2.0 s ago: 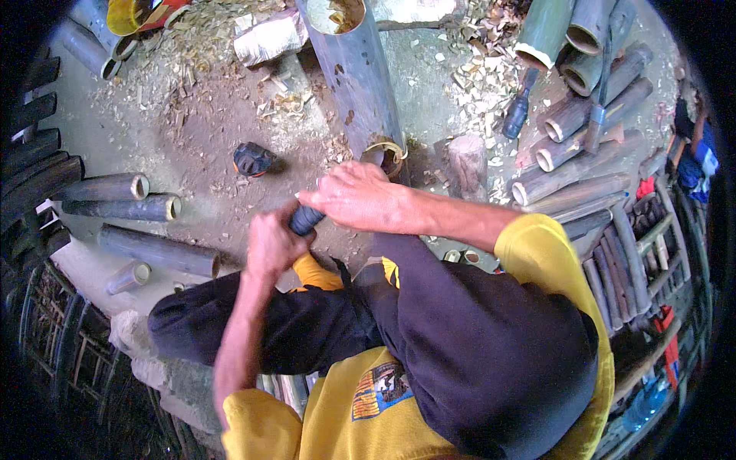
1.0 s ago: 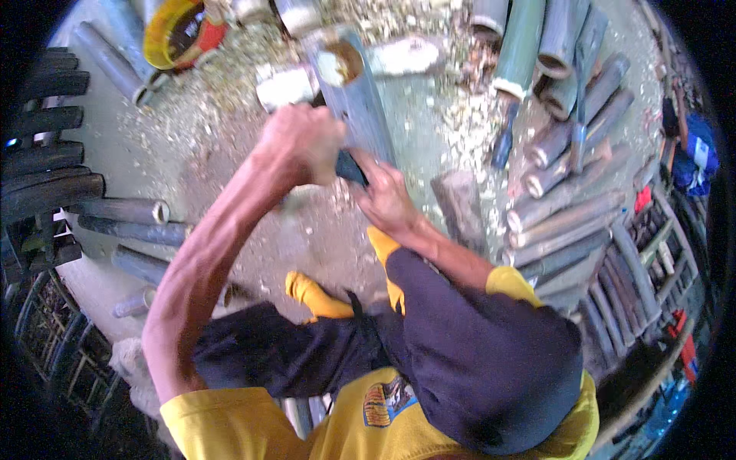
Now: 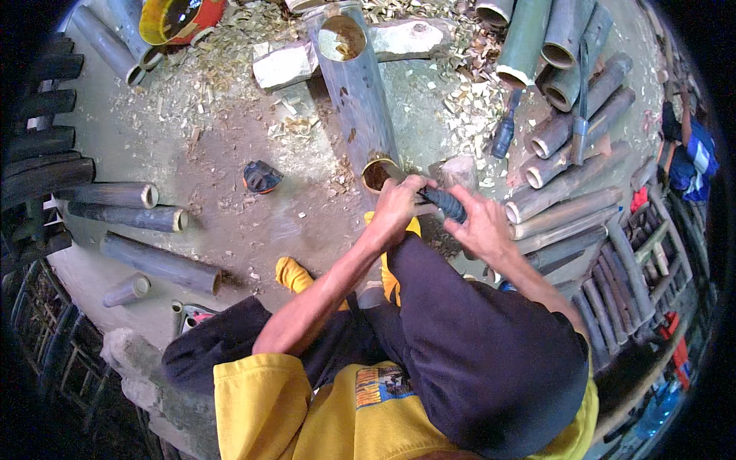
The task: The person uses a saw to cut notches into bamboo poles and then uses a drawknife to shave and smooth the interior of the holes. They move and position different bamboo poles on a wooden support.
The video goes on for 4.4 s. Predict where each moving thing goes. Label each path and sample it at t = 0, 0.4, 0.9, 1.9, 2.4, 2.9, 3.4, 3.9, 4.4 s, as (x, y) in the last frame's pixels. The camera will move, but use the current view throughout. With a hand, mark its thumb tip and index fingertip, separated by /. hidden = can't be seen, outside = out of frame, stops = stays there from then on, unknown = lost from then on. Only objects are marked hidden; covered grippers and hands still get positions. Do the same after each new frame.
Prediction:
knife with black wrapped handle: (432, 197) (403, 167) (399, 165) (436, 188) (399, 219) (385, 146) (373, 151) (297, 188) (317, 234)
left hand: (435, 202)/(430, 187) (387, 161)/(402, 155) (382, 160)/(400, 148) (418, 182)/(436, 177) (396, 206)/(401, 216) (371, 161)/(395, 145) (378, 216)/(359, 185) (270, 194)/(278, 178) (308, 247)/(306, 229)
right hand: (449, 221)/(451, 194) (427, 159)/(411, 139) (436, 152)/(430, 140) (472, 188)/(458, 172) (411, 251)/(412, 228) (406, 141)/(402, 132) (392, 204)/(393, 151) (309, 211)/(298, 177) (341, 240)/(320, 215)

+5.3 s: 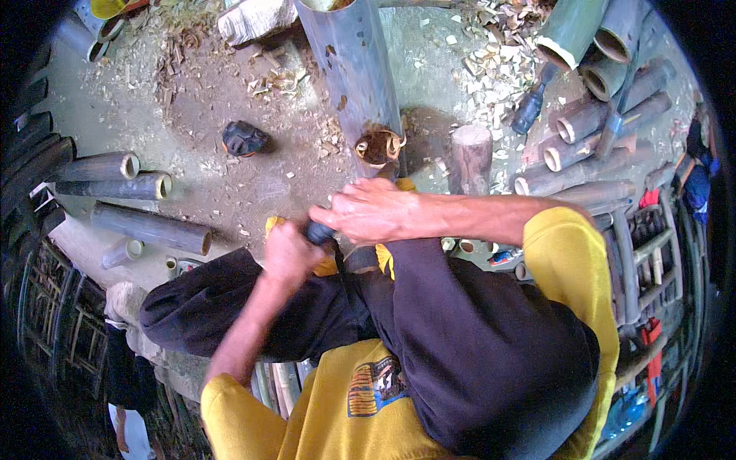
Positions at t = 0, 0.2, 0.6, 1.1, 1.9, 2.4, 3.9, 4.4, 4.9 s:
knife with black wrapped handle: (331, 223) (385, 225) (305, 187) (311, 177) (290, 175) (344, 221) (443, 156) (445, 174) (410, 128)
left hand: (326, 241)/(316, 226) (394, 245)/(377, 239) (283, 210)/(278, 191) (294, 192)/(291, 171) (273, 195)/(273, 175) (350, 238)/(338, 217) (430, 147)/(438, 141) (430, 147)/(439, 152) (385, 136)/(403, 109)
right hand: (348, 225)/(328, 213) (384, 235)/(382, 231) (317, 193)/(290, 177) (322, 187)/(308, 171) (311, 184)/(295, 165) (347, 215)/(342, 211) (475, 172)/(468, 147) (464, 193)/(464, 169) (433, 103)/(426, 92)

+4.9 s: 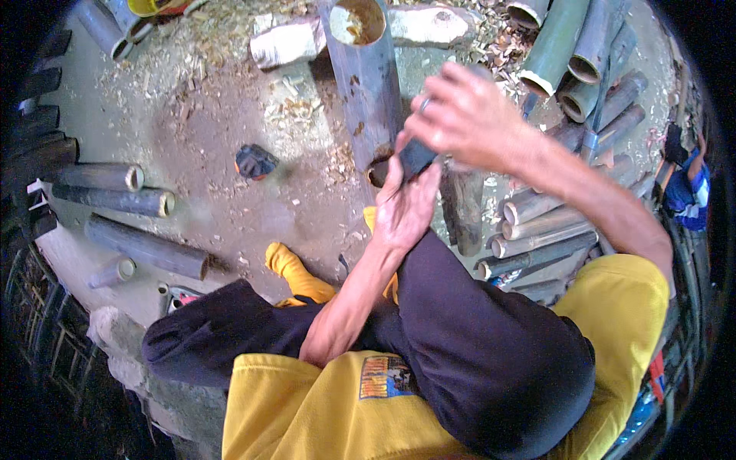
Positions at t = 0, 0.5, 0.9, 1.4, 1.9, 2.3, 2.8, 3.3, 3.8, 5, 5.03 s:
knife with black wrapped handle: (416, 155) (430, 209) (446, 193) (398, 227) (420, 163) (426, 203) (372, 242) (324, 209) (348, 237) (346, 139) (342, 139)
left hand: (394, 163)/(408, 140) (416, 194)/(426, 205) (432, 186)/(448, 180) (400, 205)/(394, 218) (397, 162)/(418, 150) (453, 252)/(444, 213) (372, 272)/(359, 249) (292, 227)/(288, 206) (335, 256)/(321, 237) (295, 125)/(301, 117) (298, 120)/(303, 112)
right hand: (436, 133)/(431, 123) (441, 223)/(437, 211) (483, 195)/(463, 173) (399, 243)/(398, 224) (447, 154)/(436, 140) (448, 238)/(444, 216) (367, 267)/(355, 249) (328, 216)/(303, 197) (336, 241)/(327, 234) (337, 163)/(338, 120) (334, 162)/(338, 121)

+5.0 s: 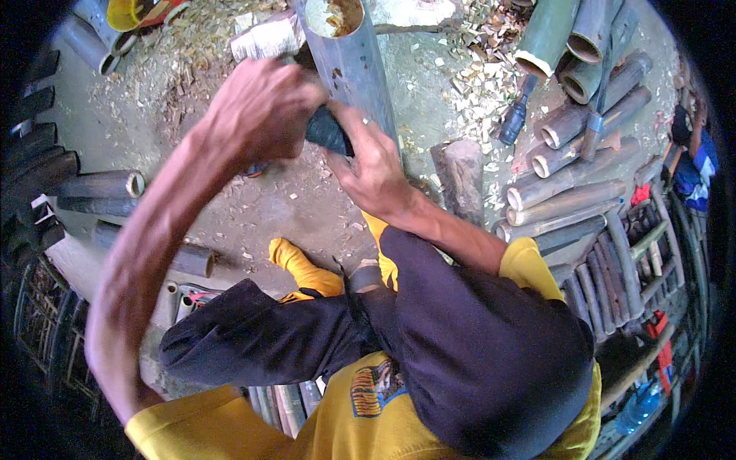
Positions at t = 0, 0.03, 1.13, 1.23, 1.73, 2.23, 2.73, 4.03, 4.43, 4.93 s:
knife with black wrapped handle: (329, 131) (327, 130) (358, 235) (321, 218) (334, 125) (391, 137) (435, 174) outside stops
green bamboo pole: (546, 33) (546, 33) (546, 33) (546, 33) (546, 33) (546, 33) (546, 33) (546, 33) outside outside
left hand: (282, 119)/(287, 111) (285, 114)/(290, 106) (363, 254)/(348, 244) (318, 241)/(307, 225) (299, 113)/(298, 99) (397, 248)/(378, 199) (435, 170)/(436, 162) (306, 165)/(306, 155) (322, 152)/(322, 139) (315, 164)/(316, 152)
right hand: (326, 155)/(323, 112) (323, 154)/(324, 113) (351, 242)/(345, 239) (327, 225)/(314, 219) (342, 155)/(337, 107) (401, 213)/(415, 152) (463, 196)/(458, 167) (513, 20)/(554, 6) (530, 35)/(559, 36) (527, 37)/(526, 38)

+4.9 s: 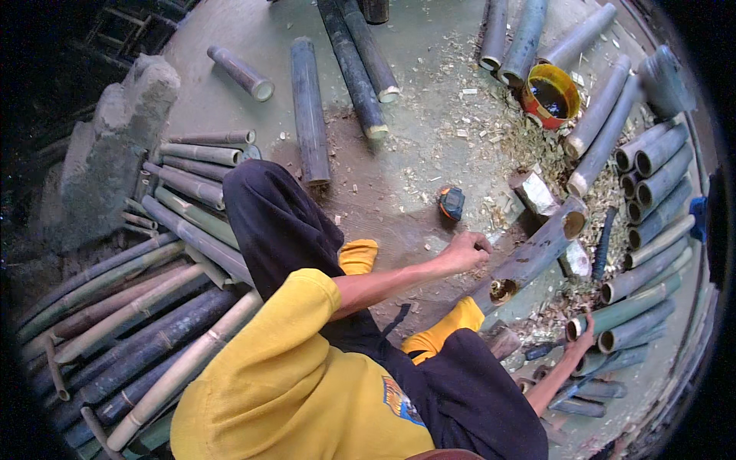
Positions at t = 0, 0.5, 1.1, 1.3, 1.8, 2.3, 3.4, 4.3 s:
green bamboo pole: (635, 305) (603, 352) (612, 343) (617, 371) (609, 336) (583, 457) (621, 378) (653, 388)
left hand: (489, 258)/(489, 254) (525, 294)/(523, 291) (625, 306)/(624, 275) unknown
right hand: (592, 318)/(589, 319) (535, 380)/(541, 371) (475, 381)/(510, 365) (504, 343)/(548, 329) (505, 303)/(538, 284) (568, 317)/(596, 307) unknown

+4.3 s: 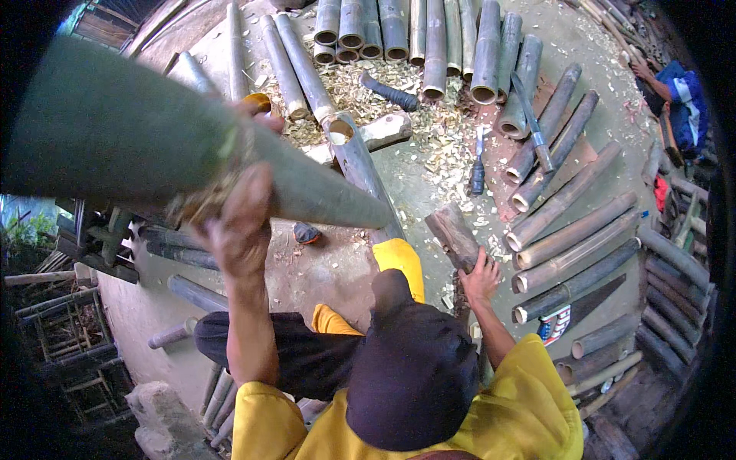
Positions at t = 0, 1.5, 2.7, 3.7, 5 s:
green bamboo pole: (236, 161) (359, 226) (263, 235) (245, 214) (242, 215)
left hand: (264, 171)/(217, 113) (346, 87)/(347, 44) (291, 218)/(290, 211) (243, 177)/(230, 174) (314, 215)/(332, 205)
right hand: (462, 273)/(484, 248) (460, 268)/(483, 243) (456, 254)/(475, 229) (458, 256)/(480, 232) (402, 271)/(393, 233)

